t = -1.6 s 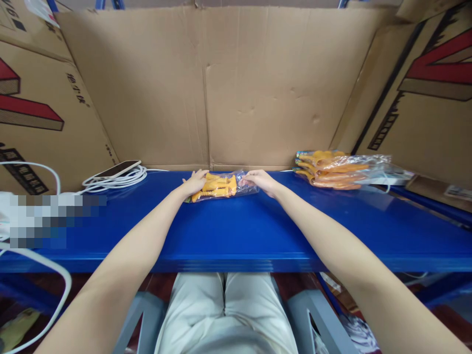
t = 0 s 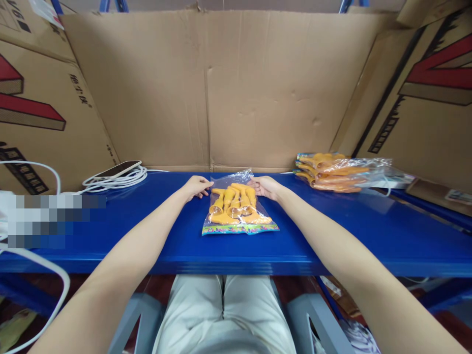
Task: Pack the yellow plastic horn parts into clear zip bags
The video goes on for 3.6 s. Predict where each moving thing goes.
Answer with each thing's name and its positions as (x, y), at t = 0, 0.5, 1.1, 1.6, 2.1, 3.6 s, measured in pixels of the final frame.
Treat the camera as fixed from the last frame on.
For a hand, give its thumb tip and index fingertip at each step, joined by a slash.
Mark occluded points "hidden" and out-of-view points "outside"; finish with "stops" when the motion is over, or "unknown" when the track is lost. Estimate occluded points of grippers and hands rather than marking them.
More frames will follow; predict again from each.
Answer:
clear zip bag of yellow plastic horn parts: (236, 206) (235, 206) (232, 208) (233, 207) (234, 207) (245, 177)
left hand: (215, 185)/(211, 185) (214, 180)/(213, 180) (212, 183)/(211, 181) (215, 185)/(214, 180) (208, 186)/(212, 186) (200, 175)/(208, 178)
right hand: (250, 178)/(249, 182) (250, 181)/(250, 183) (248, 185)/(250, 183) (251, 187)/(250, 182) (254, 188)/(253, 183) (263, 163)/(257, 163)

